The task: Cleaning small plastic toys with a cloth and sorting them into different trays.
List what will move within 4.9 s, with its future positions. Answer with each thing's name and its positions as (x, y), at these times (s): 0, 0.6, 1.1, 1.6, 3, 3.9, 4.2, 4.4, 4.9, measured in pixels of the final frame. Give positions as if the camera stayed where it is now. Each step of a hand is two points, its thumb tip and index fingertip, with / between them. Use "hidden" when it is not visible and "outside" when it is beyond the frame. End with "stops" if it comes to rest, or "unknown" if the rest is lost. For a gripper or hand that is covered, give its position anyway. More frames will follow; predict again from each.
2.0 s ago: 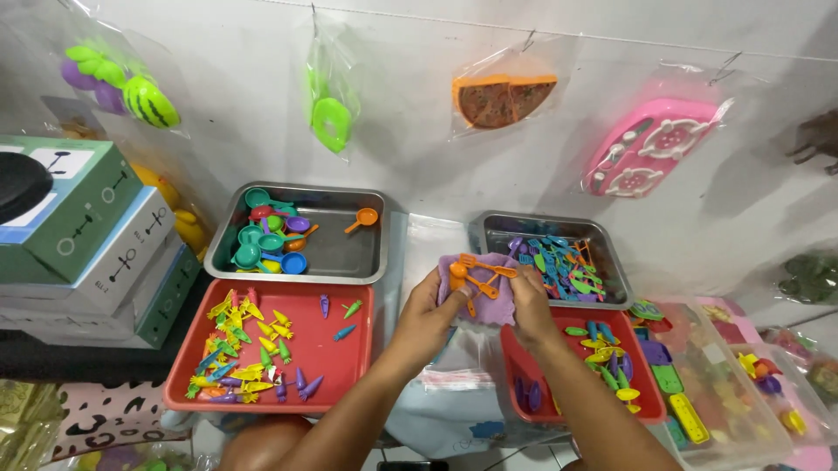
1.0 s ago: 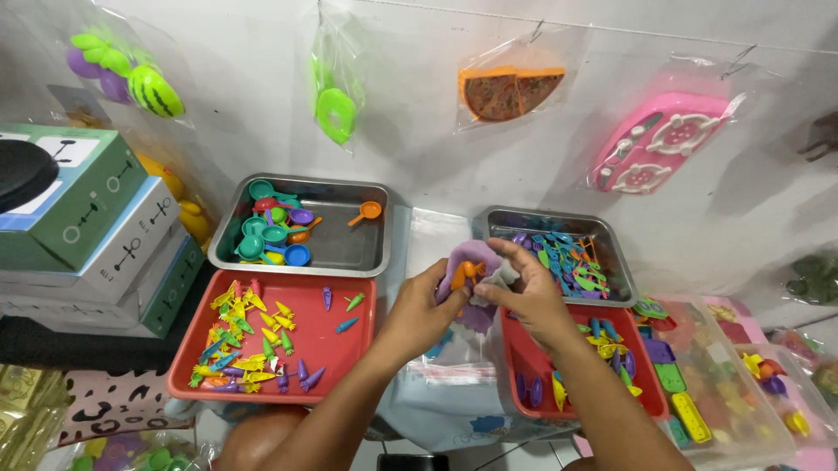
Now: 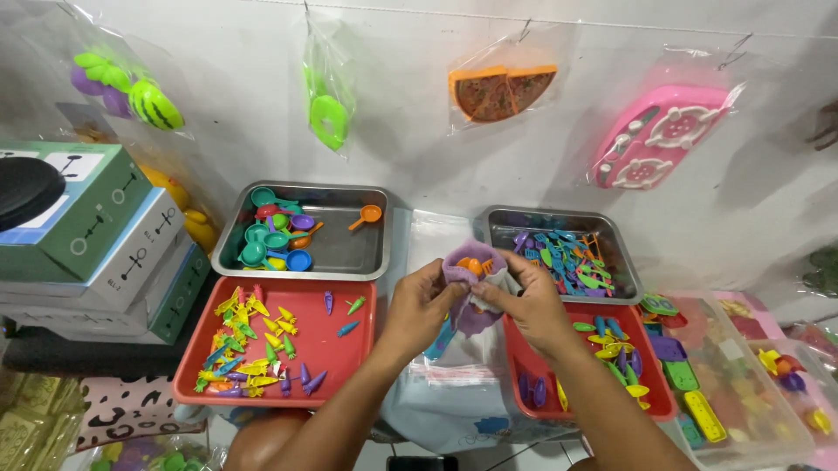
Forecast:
purple cleaning cloth: (474, 281) (455, 283) (447, 253) (422, 253) (431, 262) (450, 276) (450, 280) (433, 248) (459, 283)
orange toy utensil set: (474, 267) (470, 287) (453, 242) (459, 255) (478, 263) (474, 273) (472, 266) (476, 274) (490, 299)
left hand: (467, 284)/(469, 283) (459, 271)/(456, 299) (444, 263)/(438, 249) (433, 253)/(431, 243) (401, 260)/(415, 256) (458, 274)/(457, 266) (451, 276)/(451, 265) (421, 258)/(426, 244) (466, 286)/(462, 283)
right hand: (473, 291)/(481, 252) (463, 314)/(460, 284) (464, 276)/(483, 283) (462, 276)/(461, 305) (494, 261)/(492, 268) (473, 277)/(473, 277) (485, 267)/(479, 258) (496, 267)/(489, 263) (480, 286)/(473, 280)

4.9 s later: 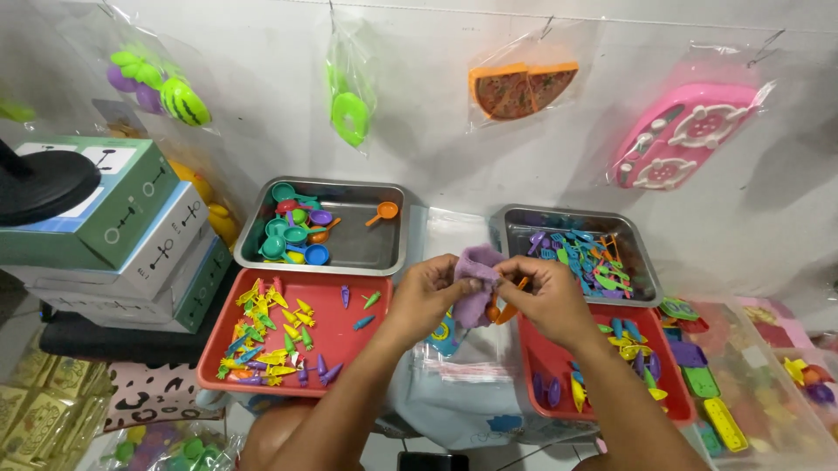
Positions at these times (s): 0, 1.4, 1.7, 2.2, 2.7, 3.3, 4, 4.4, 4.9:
purple cleaning cloth: (475, 281) (477, 280) (453, 267) (477, 267) (471, 254) (448, 254) (449, 250) (472, 270) (482, 283)
orange toy utensil set: (507, 298) (513, 281) (515, 266) (501, 264) (510, 260) (489, 267) (496, 265) (481, 273) (477, 284)
left hand: (483, 285)/(479, 281) (488, 288)/(473, 296) (464, 261)/(452, 277) (497, 299)/(487, 266) (486, 281)/(472, 251) (478, 273)/(453, 261) (426, 240)/(448, 243) (484, 284)/(481, 275) (493, 279)/(495, 277)
right hand: (497, 285)/(490, 279) (512, 262)/(509, 253) (539, 248)/(538, 240) (525, 253)/(520, 243) (541, 249)/(533, 239) (505, 263)/(501, 256) (513, 262)/(511, 257) (486, 275)/(506, 261) (487, 285)/(501, 299)

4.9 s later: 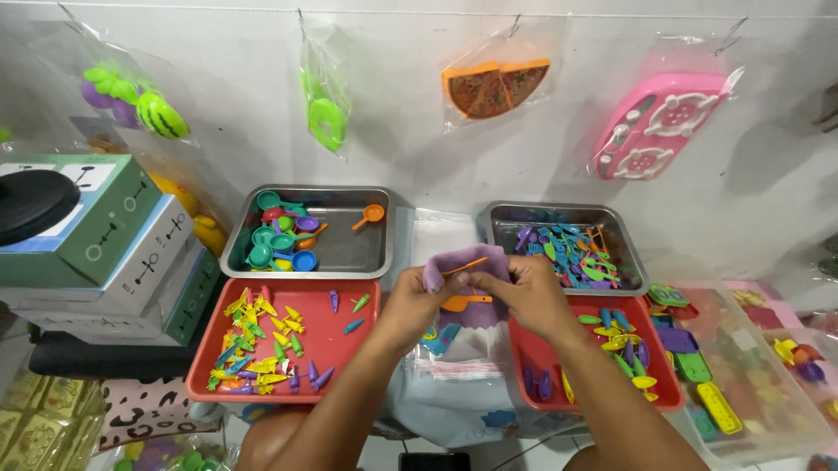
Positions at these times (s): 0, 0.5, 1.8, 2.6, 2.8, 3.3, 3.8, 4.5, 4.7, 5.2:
purple cleaning cloth: (469, 281) (451, 277) (451, 259) (403, 247) (416, 257) (449, 269) (455, 272) (491, 310) (483, 303) (477, 299)
orange toy utensil set: (466, 283) (475, 273) (439, 265) (430, 313) (430, 313) (430, 313) (430, 313) (430, 313) (430, 313) hidden
pair of blue toy vegetables: hidden hidden hidden hidden hidden hidden hidden (510, 298) (490, 288) (481, 290)
left hand: (478, 276)/(481, 275) (473, 280)/(461, 268) (355, 246)/(447, 238) (379, 226)/(381, 224) (390, 236)/(397, 232) (430, 242)/(429, 244) (429, 244)/(432, 250) (454, 264)/(500, 278) (471, 280)/(478, 270) (489, 294)/(479, 279)
right hand: (475, 283)/(489, 296) (493, 275)/(492, 262) (455, 277)/(458, 273) (491, 278)/(485, 262) (554, 252)/(570, 275) (644, 341)/(644, 335) (611, 328)/(626, 331) (509, 314)/(508, 300) (510, 279)/(518, 255) (522, 268)/(509, 263)

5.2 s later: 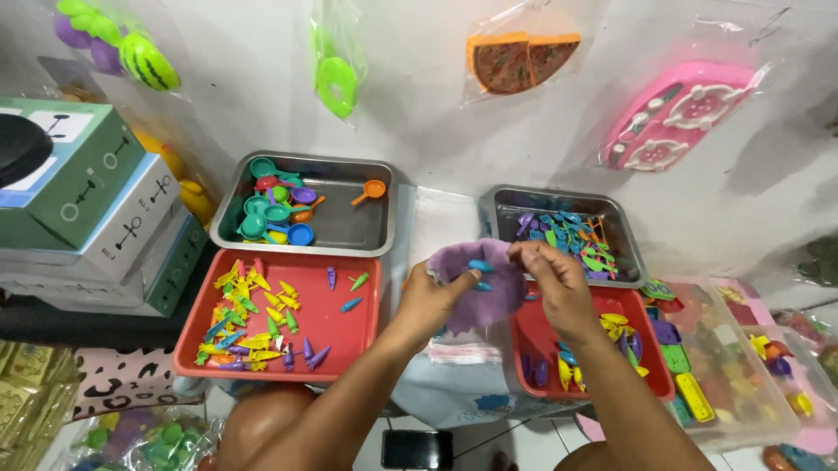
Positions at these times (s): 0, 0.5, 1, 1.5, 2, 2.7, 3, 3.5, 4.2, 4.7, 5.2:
purple cleaning cloth: (477, 284) (469, 286) (470, 280) (459, 267) (465, 275) (472, 269) (469, 265) (469, 278) (482, 264) (480, 261) (481, 271)
pair of blue toy vegetables: (482, 275) (479, 270) (475, 265) (472, 259) (481, 264) (484, 248) (479, 248) (489, 259) (506, 250) (480, 261) (481, 264)
left hand: (491, 279)/(480, 263) (485, 280)/(486, 267) (497, 275)/(489, 279) (476, 247)/(476, 246) (499, 267)/(485, 262) (476, 255)/(477, 261) (477, 261)/(473, 254) (482, 260)/(484, 278) (468, 259)/(475, 281) (458, 254)/(478, 269) (477, 253)/(481, 280)
right hand: (525, 254)/(511, 248) (485, 291)/(486, 283) (480, 291)/(479, 290) (473, 263)/(475, 243) (486, 269)/(485, 251) (491, 258)/(495, 242) (484, 261)/(492, 247) (477, 274)/(481, 255) (493, 262)/(500, 245) (486, 264)/(485, 255) (491, 254)/(487, 247)

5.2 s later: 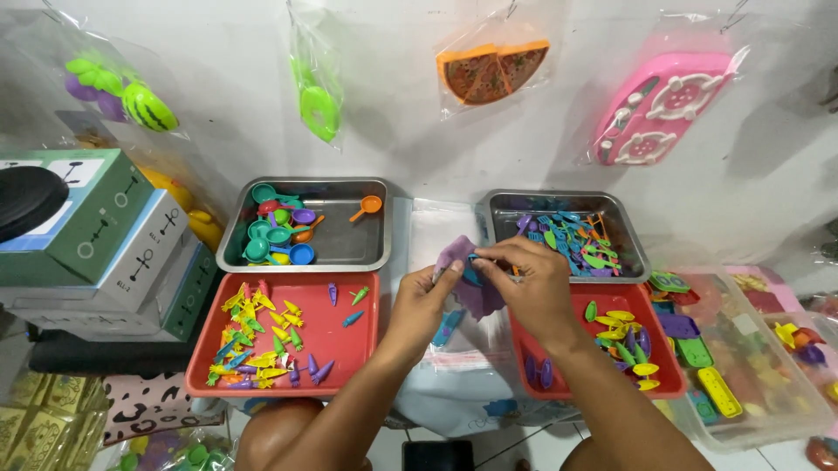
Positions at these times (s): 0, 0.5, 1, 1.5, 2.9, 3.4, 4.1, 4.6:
purple cleaning cloth: (469, 276) (469, 275) (443, 268) (442, 282) (546, 217) (531, 230) (433, 273) (432, 269)
pair of blue toy vegetables: (471, 270) (474, 258) (462, 263) (467, 263) (475, 316) stops
left hand: (463, 259)/(469, 284) (478, 272)/(478, 287) (457, 269)/(453, 270) (456, 257)/(438, 289) (298, 209)/(300, 207) (332, 206)/(322, 208) (409, 287)/(412, 283) (413, 281)/(422, 277)
right hand: (478, 259)/(474, 252) (477, 257)/(478, 251) (462, 284)/(456, 251) (460, 262)/(463, 244) (568, 204)/(560, 193) (545, 215)/(537, 204) (446, 278)/(440, 252) (446, 271)/(451, 272)

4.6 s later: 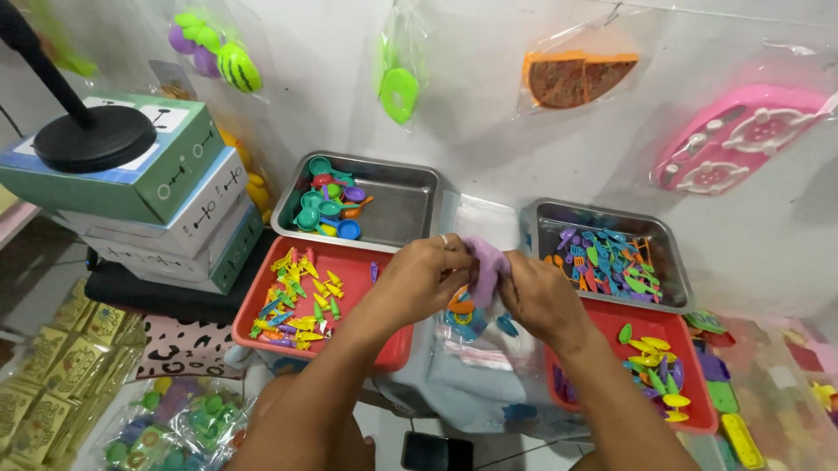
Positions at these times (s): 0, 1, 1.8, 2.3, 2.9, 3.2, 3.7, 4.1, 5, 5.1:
purple cleaning cloth: (484, 268) (499, 287) (550, 287) (591, 246) (559, 247) (534, 244) (527, 248) (534, 253) (622, 238) (629, 243)
small orange toy pan: hidden hidden hidden (564, 251) (512, 224) (531, 233) (521, 227) (485, 242) (481, 275) (481, 275)
left hand: (467, 276)/(476, 274) (471, 283)/(481, 280) (516, 275)/(528, 281) (545, 265)/(556, 259) (489, 238)/(494, 229) (503, 261)/(510, 254) (503, 246)/(506, 220) (495, 245)/(487, 239) (344, 271)/(359, 265) (324, 295)/(339, 275)
right hand: (499, 272)/(502, 275) (509, 283)/(493, 274) (554, 275)/(543, 269) (572, 255)/(569, 237) (556, 257)/(554, 253) (525, 250)/(513, 237) (526, 266)/(518, 279) (541, 274)/(547, 292) (634, 244)/(637, 217) (674, 235)/(643, 207)

